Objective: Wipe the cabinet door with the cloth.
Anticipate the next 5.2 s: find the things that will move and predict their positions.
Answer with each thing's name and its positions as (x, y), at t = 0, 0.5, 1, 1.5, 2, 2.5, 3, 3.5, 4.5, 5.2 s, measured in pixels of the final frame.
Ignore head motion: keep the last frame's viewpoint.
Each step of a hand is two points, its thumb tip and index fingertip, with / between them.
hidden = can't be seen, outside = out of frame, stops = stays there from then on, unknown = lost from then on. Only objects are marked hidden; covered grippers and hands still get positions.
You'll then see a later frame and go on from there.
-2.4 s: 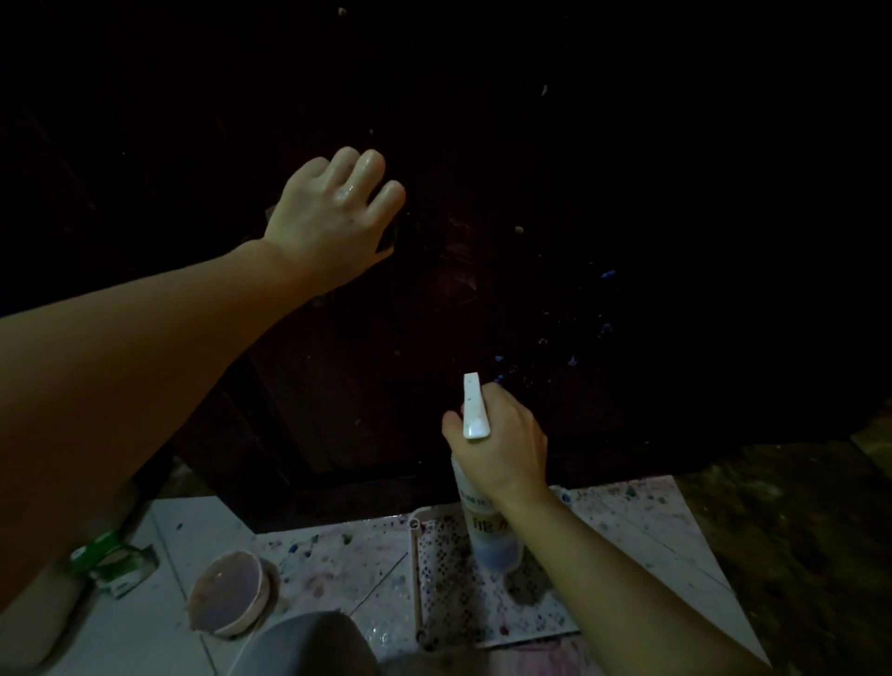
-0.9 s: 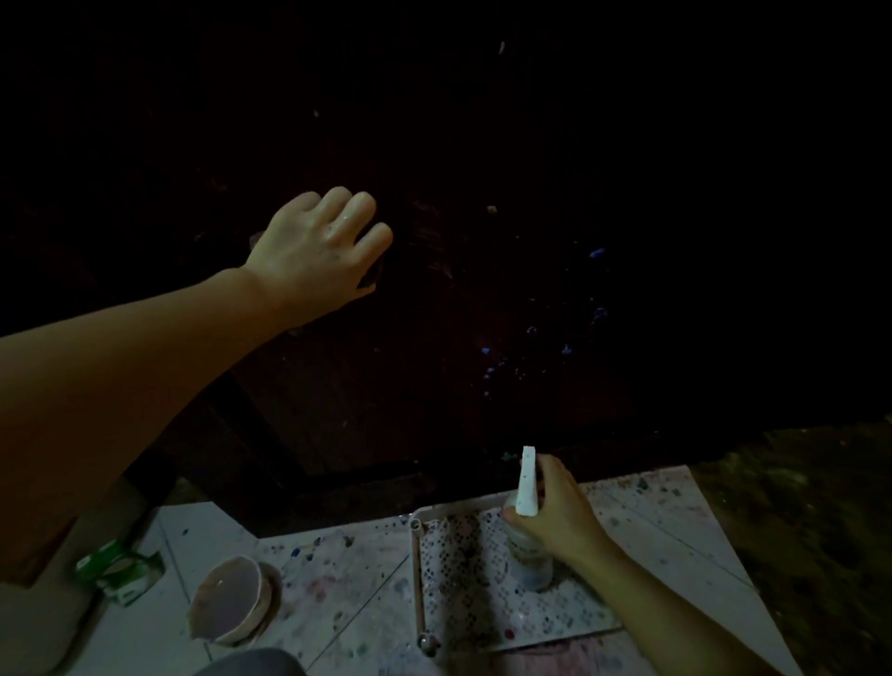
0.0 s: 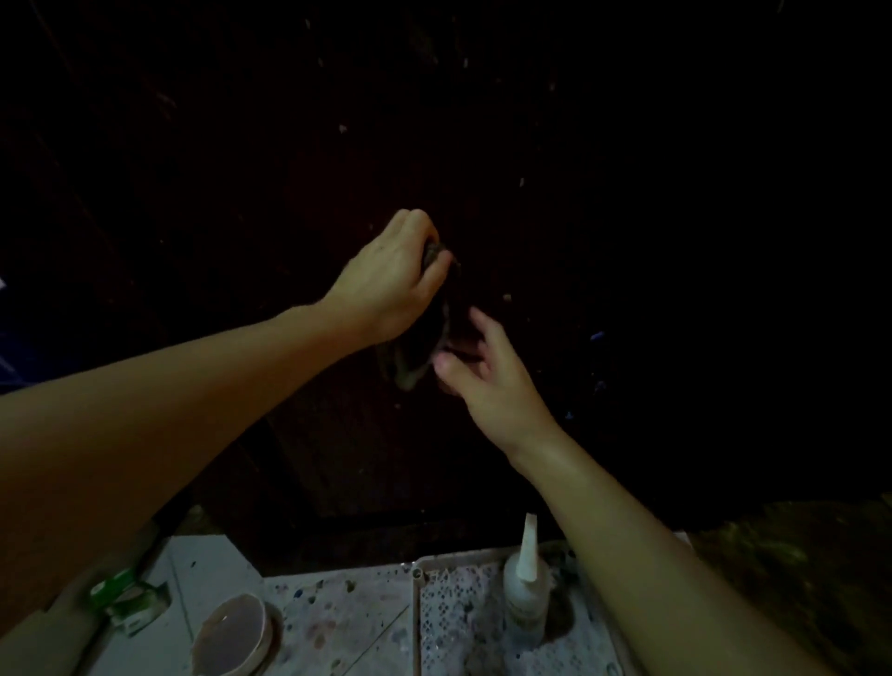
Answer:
dark green cleaning cloth: (421, 318) outside hidden hidden hidden hidden hidden hidden hidden hidden
left hand: (446, 247)/(434, 241) outside unknown
right hand: (435, 357)/(463, 302) outside unknown

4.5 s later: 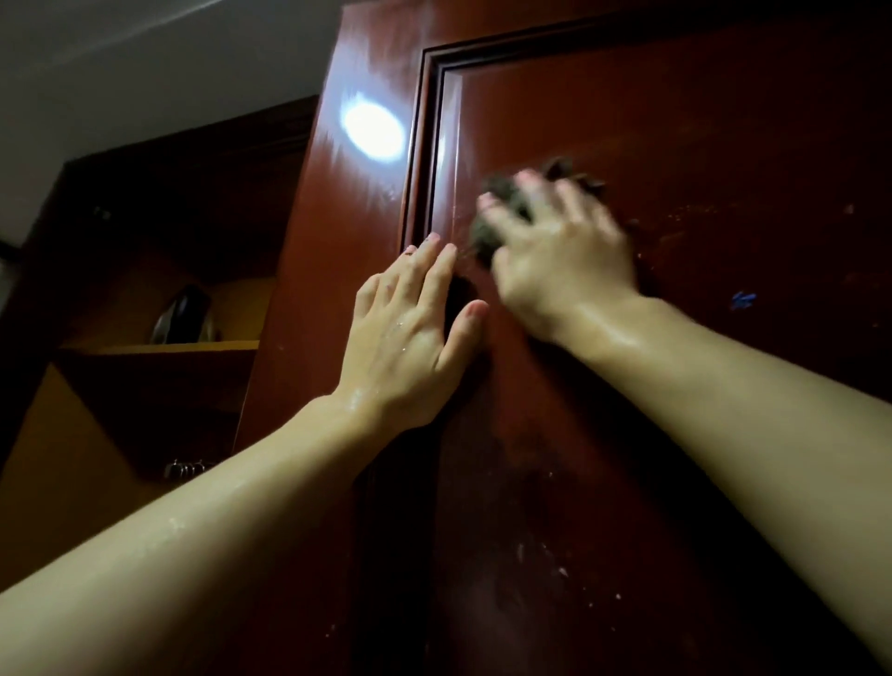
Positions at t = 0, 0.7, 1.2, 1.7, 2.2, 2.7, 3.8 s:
dark green cleaning cloth: (527, 209) (679, 184) (674, 168) (731, 145) (826, 157) outside outside
left hand: (477, 299)/(444, 241) (542, 226)/(491, 240) (534, 221)/(502, 233) (530, 222)/(502, 225) (610, 221)/(588, 204) (648, 216)/(632, 195) (852, 234)/(809, 199)
right hand: (504, 244)/(487, 192) (620, 222)/(624, 176) (622, 206)/(617, 153) (714, 157)/(705, 110) (769, 162)/(776, 136) outside/(875, 150) outside

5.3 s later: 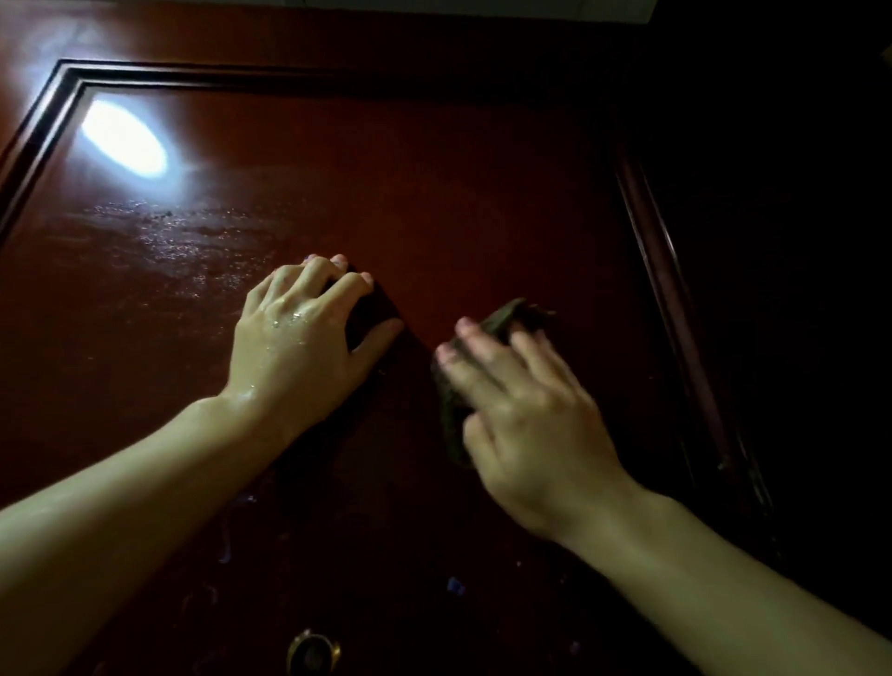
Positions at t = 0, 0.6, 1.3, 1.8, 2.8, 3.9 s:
dark green cleaning cloth: (488, 374) (581, 363) (368, 357) (196, 351) outside (157, 366)
left hand: (397, 320)/(362, 287) (414, 350)/(375, 297) (184, 363)/(203, 316) outside outside outside
right hand: (473, 409)/(451, 349) (558, 386)/(544, 328) (335, 405)/(336, 344) (151, 401)/(178, 345) outside (110, 406)/(158, 338)

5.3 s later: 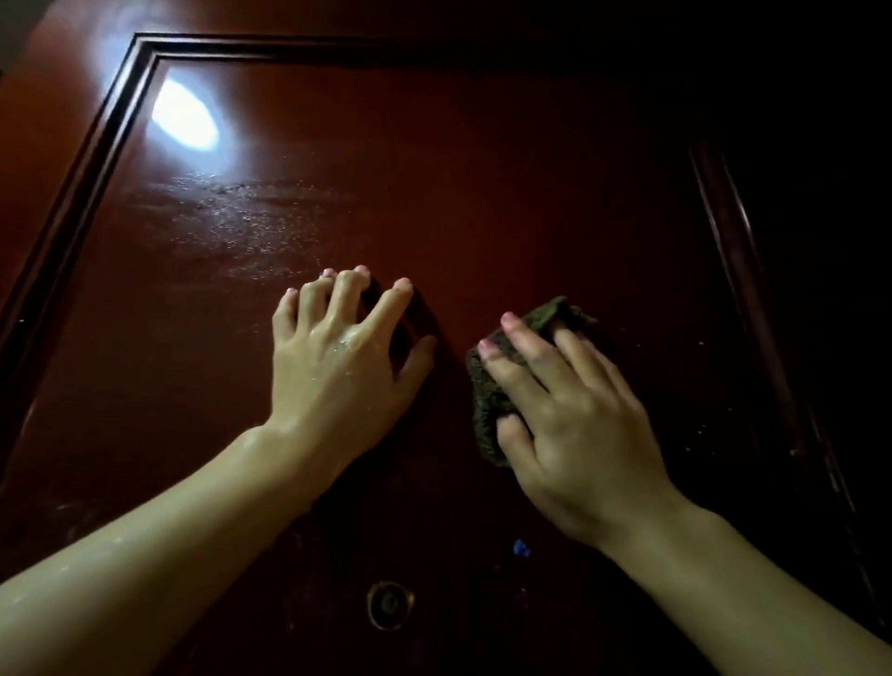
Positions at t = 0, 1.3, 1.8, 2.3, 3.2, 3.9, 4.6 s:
dark green cleaning cloth: (527, 374) (724, 443) (642, 465) (594, 465) (355, 515) (282, 450) outside
left hand: (425, 342)/(394, 288) (573, 355)/(523, 291) (566, 392)/(532, 326) (476, 450)/(471, 362) (208, 435)/(219, 368) outside/(39, 440) outside
right hand: (504, 408)/(489, 342) (698, 472)/(673, 416) (618, 536)/(586, 460) (574, 502)/(558, 429) (348, 550)/(336, 471) (236, 476)/(266, 400) outside

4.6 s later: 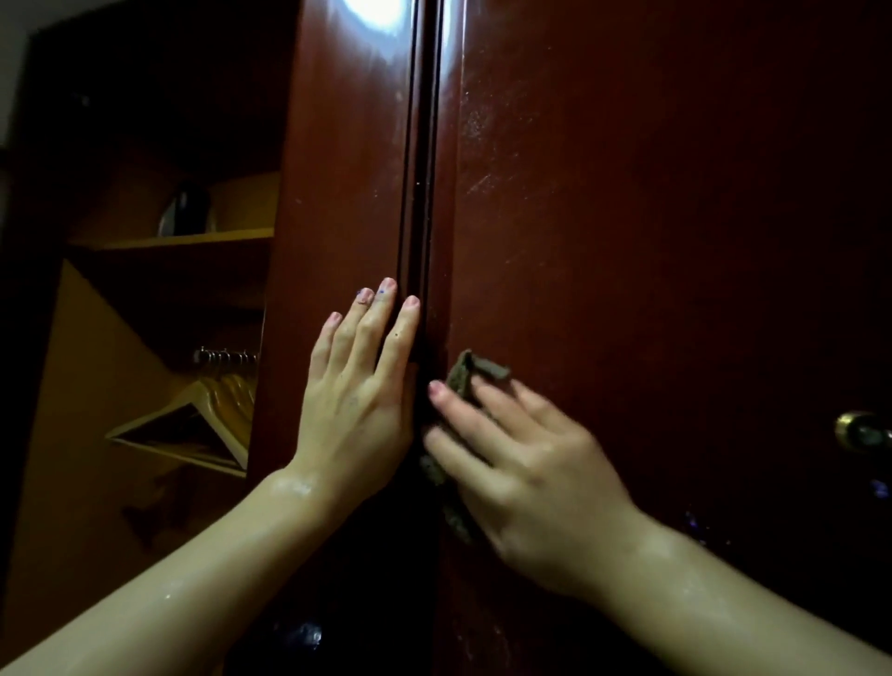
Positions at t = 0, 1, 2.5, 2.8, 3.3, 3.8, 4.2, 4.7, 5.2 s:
dark green cleaning cloth: (463, 425) (457, 491) outside (884, 543) outside outside outside outside outside
left hand: (399, 365)/(400, 300) (379, 372)/(392, 317) (707, 415)/(657, 324) (784, 410)/(720, 315) outside/(888, 269) outside outside outside outside
right hand: (460, 470)/(442, 419) (451, 544)/(432, 483) outside (853, 594)/(841, 492) outside outside outside outside outside

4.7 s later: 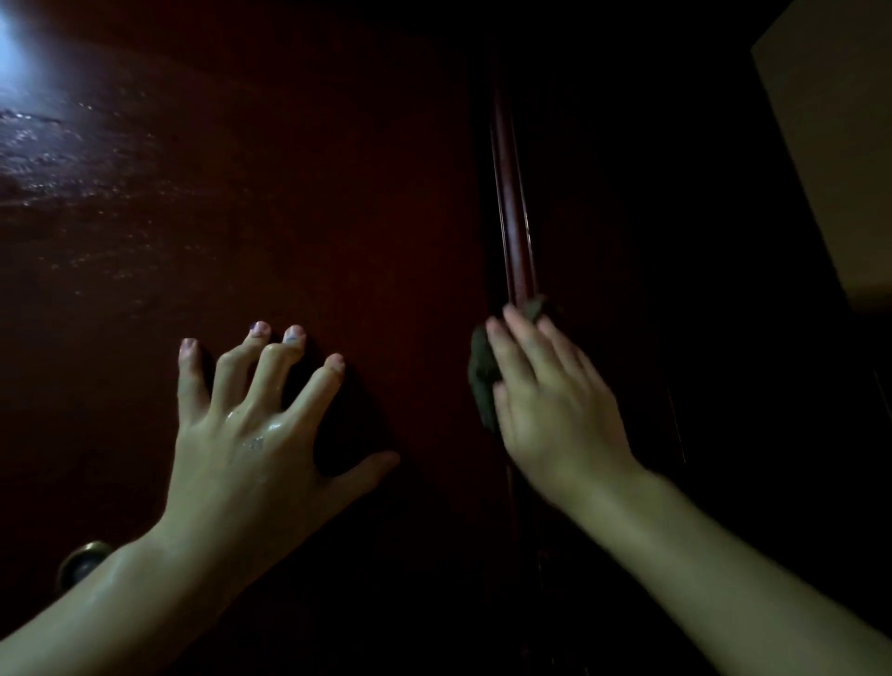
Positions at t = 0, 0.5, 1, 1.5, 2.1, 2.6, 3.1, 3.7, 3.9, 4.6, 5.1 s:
dark green cleaning cloth: (502, 357) (529, 539) (522, 509) (495, 329) (511, 516) (484, 614) (367, 652) outside outside outside outside
left hand: (389, 462)/(328, 377) (392, 463)/(329, 377) (396, 464)/(330, 372) (395, 463)/(330, 367) (384, 554)/(329, 439) (339, 612)/(309, 487) outside/(192, 568) outside outside outside outside
right hand: (500, 379)/(499, 323) (532, 592)/(503, 510) (541, 577)/(495, 478) (504, 362)/(501, 267) (512, 546)/(513, 459) (459, 644)/(482, 555) outside/(373, 596) outside outside outside outside

